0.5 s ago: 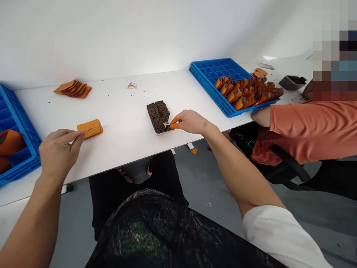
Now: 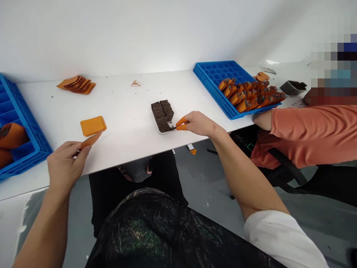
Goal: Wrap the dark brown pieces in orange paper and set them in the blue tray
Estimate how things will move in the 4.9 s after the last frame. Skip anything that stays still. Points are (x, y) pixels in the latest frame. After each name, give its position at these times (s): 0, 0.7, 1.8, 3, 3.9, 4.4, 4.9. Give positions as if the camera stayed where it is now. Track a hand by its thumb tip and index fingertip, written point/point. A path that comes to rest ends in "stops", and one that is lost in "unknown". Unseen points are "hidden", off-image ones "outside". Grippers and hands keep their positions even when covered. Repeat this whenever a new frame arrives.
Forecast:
orange paper sleeve: (91, 140) (101, 145) (113, 150) (108, 156) (110, 154) (106, 151) (105, 153)
dark brown piece: (172, 128) (178, 115) (83, 167) (101, 154) (102, 155) (103, 151) (95, 153)
left hand: (89, 145)/(87, 148) (99, 151)/(92, 161) (111, 158)/(102, 167) (108, 163)/(102, 165) (101, 158)/(101, 158) (97, 158)/(98, 157) (102, 157)/(102, 156)
right hand: (178, 128)/(175, 128) (181, 115)/(179, 115) (115, 156)/(108, 161) (121, 151)/(119, 152) (121, 147)/(117, 149) (126, 143)/(121, 140) (113, 154)/(100, 154)

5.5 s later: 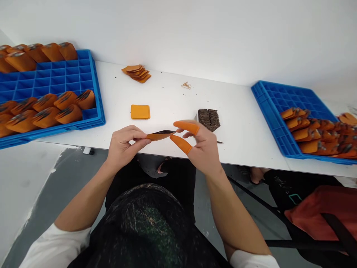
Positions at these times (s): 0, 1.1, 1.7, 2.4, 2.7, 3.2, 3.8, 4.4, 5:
orange paper sleeve: (159, 136) (85, 109) stops
orange paper sleeve: (140, 112) (140, 112) (140, 112) (140, 112) (140, 112) (140, 112) (144, 110) (141, 107) (141, 120)
dark brown piece: (219, 142) (219, 142) (219, 142) (219, 142) (219, 142) (219, 142) (218, 141) (217, 139) (248, 124)
left hand: (149, 139)/(148, 141) (80, 112)/(83, 116) (78, 108)/(79, 111) (81, 105)/(84, 109) (81, 107)/(82, 109) (81, 106)/(82, 110) (146, 117)/(145, 114) (140, 110)/(138, 112) (139, 122)/(134, 126)
right hand: (172, 136)/(170, 129) (160, 140)/(160, 136) (163, 141)/(163, 138) (163, 141)/(162, 138) (163, 141)/(162, 138) (164, 141)/(162, 139) (210, 140)/(209, 139) (224, 140)/(219, 142) (251, 125)/(246, 125)

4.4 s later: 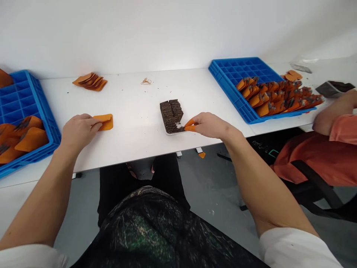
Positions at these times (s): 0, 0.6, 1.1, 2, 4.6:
orange paper sleeve: (102, 119) (95, 135) (112, 151) (104, 161) (159, 189)
dark brown piece: (180, 130) (191, 111) (97, 164) (106, 154) hidden
left hand: (100, 123)/(101, 125) (92, 137)/(88, 143) (110, 160)/(101, 166) (100, 166)/(101, 167) unknown
right hand: (187, 128)/(185, 131) (196, 110)/(194, 111) (113, 163)/(102, 165) (118, 164)/(117, 157) (160, 193)/(159, 184)

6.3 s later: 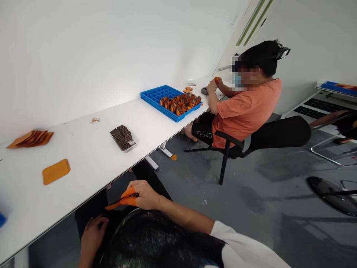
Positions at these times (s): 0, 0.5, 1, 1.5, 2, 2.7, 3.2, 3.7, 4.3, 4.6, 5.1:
orange paper sleeve: (116, 205) (113, 215) (112, 221) outside outside outside stops
left hand: (107, 218)/(107, 219) (108, 222)/(110, 217) (108, 224)/(111, 220) outside outside outside (59, 195)/(48, 189) (56, 198)/(48, 193) stops
right hand: (119, 204)/(118, 198) (112, 218)/(111, 214) (114, 221)/(113, 219) (114, 213)/(113, 212) (119, 205)/(117, 206) (123, 190)/(122, 191) (133, 139)/(134, 140) (132, 146)/(135, 149) (134, 142)/(137, 145) (134, 143)/(136, 146) (132, 140)/(133, 144)

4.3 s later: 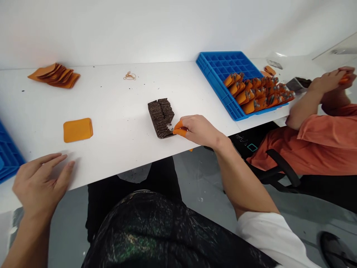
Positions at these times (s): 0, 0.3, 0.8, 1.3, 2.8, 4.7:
dark brown piece: hidden hidden hidden hidden (166, 126) (142, 174)
left hand: (72, 163)/(65, 156) (72, 164)/(66, 156) (72, 163)/(66, 156) (72, 163)/(66, 156) (72, 164)/(70, 155) (76, 132)/(80, 136)
right hand: (175, 130)/(175, 135) (175, 132)/(174, 136) (175, 128)/(171, 132) (178, 126)/(172, 128) (167, 128)/(164, 126) (151, 174)/(149, 172)

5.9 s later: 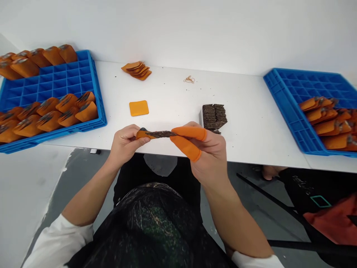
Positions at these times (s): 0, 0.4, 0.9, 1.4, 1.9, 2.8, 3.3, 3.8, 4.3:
orange paper sleeve: (145, 134) (148, 137) (148, 140) (153, 136) (152, 134) (152, 136) (150, 140) (79, 105) (87, 109)
dark brown piece: (159, 134) (167, 133) (164, 135) (160, 134) (152, 137) (155, 138) hidden hidden hidden
left hand: (151, 138)/(146, 141) (151, 140)/(152, 143) (152, 143)/(149, 148) (150, 141)/(143, 148) (150, 139)/(145, 144) (145, 140)/(145, 140) (146, 143)/(147, 143) (68, 103)/(68, 105) (83, 107)/(85, 111)
right hand: (170, 139)/(170, 134) (175, 136)/(174, 131) (171, 137)/(170, 134) (172, 137)/(169, 133) (162, 137)/(158, 141) (162, 137)/(156, 135) (156, 140)/(151, 141) (168, 139)/(167, 137) (169, 138)/(169, 136)

